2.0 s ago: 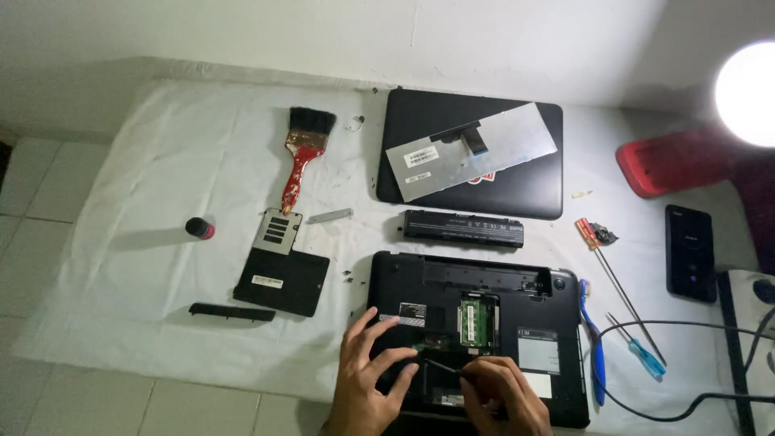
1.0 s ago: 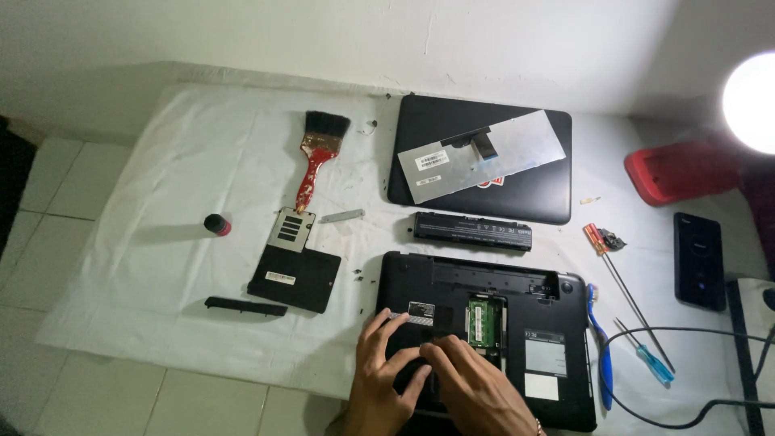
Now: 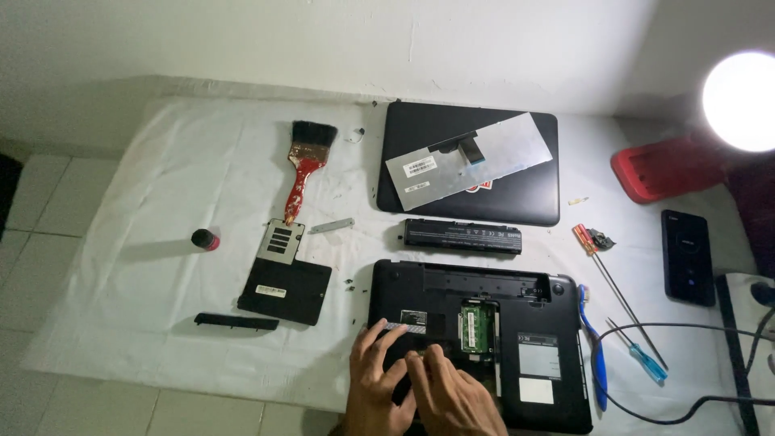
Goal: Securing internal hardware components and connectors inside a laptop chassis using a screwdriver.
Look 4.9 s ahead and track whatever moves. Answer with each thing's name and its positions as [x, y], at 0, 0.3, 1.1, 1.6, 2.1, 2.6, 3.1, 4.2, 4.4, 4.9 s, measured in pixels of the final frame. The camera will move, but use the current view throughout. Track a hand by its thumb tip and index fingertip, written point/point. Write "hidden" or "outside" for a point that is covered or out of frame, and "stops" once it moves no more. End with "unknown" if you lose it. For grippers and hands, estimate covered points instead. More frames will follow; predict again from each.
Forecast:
left hand: [424, 374]/[413, 358] [417, 365]/[420, 355] [423, 362]/[421, 353] [424, 365]/[418, 361] [425, 366]/[419, 354] [421, 360]/[418, 356] [424, 363]/[423, 351] [357, 327]/[349, 313] [353, 327]/[347, 319] [356, 324]/[357, 321]
right hand: [421, 380]/[412, 362] [417, 378]/[415, 358] [414, 363]/[417, 366] [419, 368]/[420, 364] [417, 374]/[417, 364] [410, 385]/[412, 371] [402, 387]/[399, 349] [419, 379]/[414, 367] [412, 365]/[420, 355] [415, 354]/[419, 344]

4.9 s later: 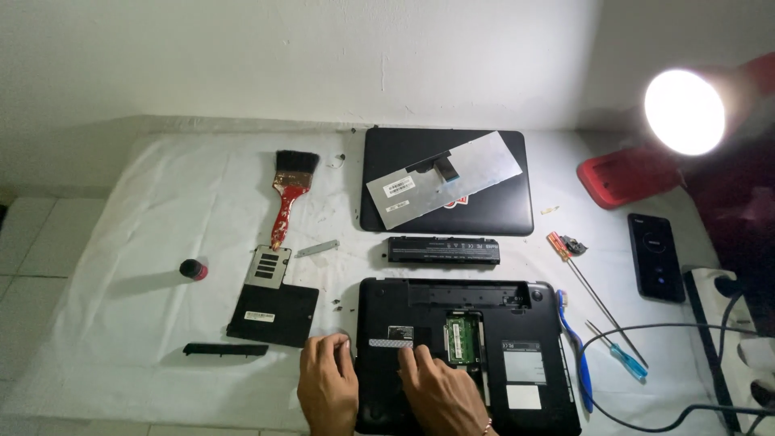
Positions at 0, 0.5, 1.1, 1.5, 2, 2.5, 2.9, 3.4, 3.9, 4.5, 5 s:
left hand: [345, 344]/[346, 340] [375, 368]/[378, 363] [390, 352]/[395, 346] [390, 350]/[395, 346] [393, 350]/[394, 344] [393, 349]/[395, 343] [382, 353]/[390, 352] stops
right hand: [403, 369]/[407, 359] [409, 376]/[404, 372] [402, 378]/[399, 359] [415, 384]/[406, 367] [410, 378]/[402, 359] [403, 379]/[401, 354] [413, 383]/[405, 357] [405, 394]/[404, 374] [408, 390]/[400, 364] [433, 405]/[401, 373] [425, 395]/[406, 375]

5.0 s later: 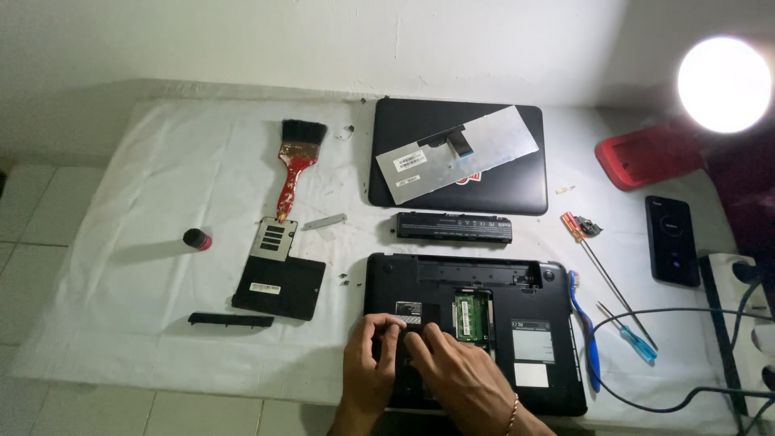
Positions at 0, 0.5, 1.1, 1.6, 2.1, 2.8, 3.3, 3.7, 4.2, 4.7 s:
red-handled screwdriver: hidden hidden hidden hidden hidden [472, 380] [470, 394] [465, 396] [455, 403] hidden
small black screw: hidden hidden hidden hidden hidden [420, 370] [421, 392] hidden hidden hidden
left hand: [393, 327]/[398, 323] [385, 325]/[393, 321] [399, 370]/[396, 366] [387, 364]/[386, 339] [401, 364]/[402, 357] [416, 374]/[413, 360] [419, 394]/[420, 379] [424, 398]/[424, 368] [412, 390]/[414, 379] [416, 396]/[408, 397]
right hand: [433, 368]/[415, 348] [429, 366]/[412, 342] [424, 362]/[418, 343] [437, 377]/[407, 338] [438, 386]/[407, 354] [474, 390]/[483, 359] [464, 403]/[463, 374] [463, 408]/[460, 372] [448, 412]/[437, 379] outside/[401, 394]

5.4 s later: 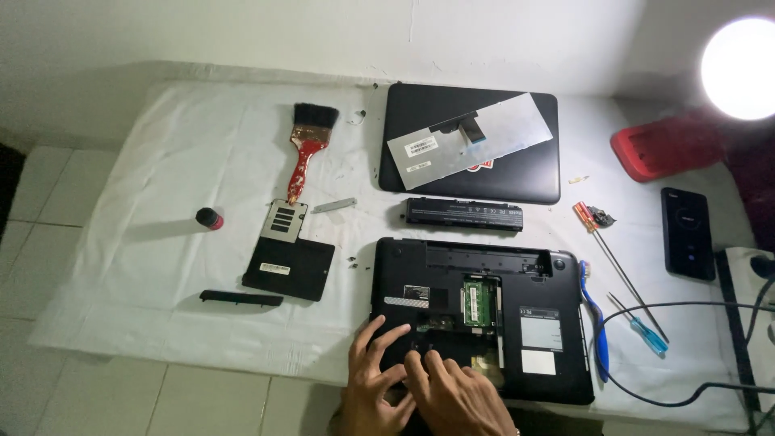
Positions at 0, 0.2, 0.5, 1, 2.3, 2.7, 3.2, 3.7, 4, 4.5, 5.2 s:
left hand: [422, 376]/[416, 376] [422, 384]/[423, 368] [356, 311]/[350, 294] [356, 269]/[351, 261] [394, 312]/[392, 306] [388, 313]/[387, 314] [373, 307]/[380, 315] [386, 312]/[381, 309] [378, 310]/[382, 311] [371, 306]/[385, 322] [380, 305]/[377, 302]
right hand: [420, 378]/[416, 364] [392, 424]/[410, 388] [422, 389]/[414, 371] [409, 421]/[407, 380] [401, 425]/[402, 390] [409, 413]/[410, 389] [401, 426]/[407, 388] [408, 397]/[416, 385] [413, 410]/[410, 387] [407, 418]/[409, 390] [419, 406]/[411, 388]

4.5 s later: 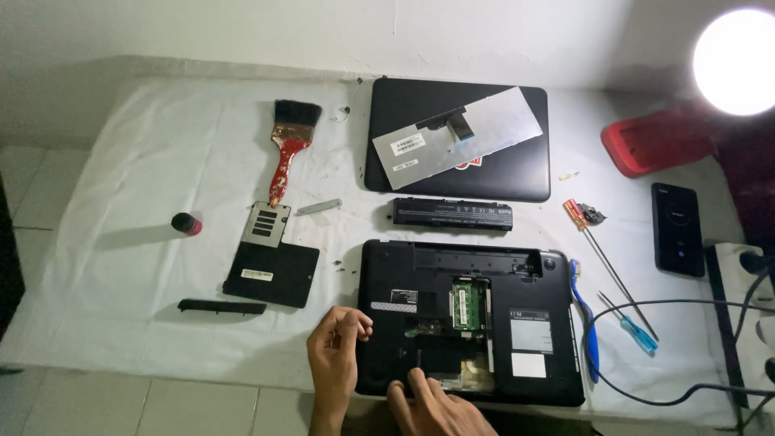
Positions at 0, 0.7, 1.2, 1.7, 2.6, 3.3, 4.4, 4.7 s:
red-handled screwdriver: hidden hidden hidden hidden hidden [465, 353] [468, 376] [467, 371]
left hand: [355, 313]/[370, 328] [364, 311]/[362, 308] [361, 309]/[365, 300] [364, 311]/[357, 311] [349, 308]/[351, 299] [352, 315]/[354, 308] [413, 361]/[412, 352] [423, 359]/[419, 349]
right hand: [394, 425]/[396, 396] [406, 412]/[398, 394] [399, 397]/[404, 396] [408, 399]/[412, 384] [412, 414]/[403, 383] [468, 372]/[458, 343] [465, 384]/[469, 373] [472, 384]/[472, 364]

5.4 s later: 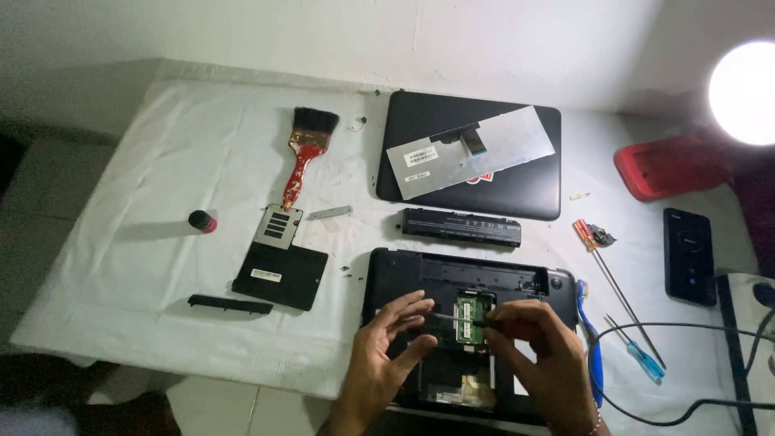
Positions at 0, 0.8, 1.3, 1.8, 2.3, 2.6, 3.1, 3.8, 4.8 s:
red-handled screwdriver: [487, 323] [445, 246] [427, 241] hidden hidden hidden hidden hidden hidden
left hand: [435, 336]/[423, 293] [414, 282]/[414, 257] stops
right hand: [486, 337]/[496, 315] [446, 250]/[440, 233] [430, 238]/[416, 227] [424, 243]/[412, 232] [415, 224]/[422, 232] [424, 238]/[413, 230] [419, 227]/[413, 226] [405, 244]/[411, 224] [414, 230]/[418, 230]

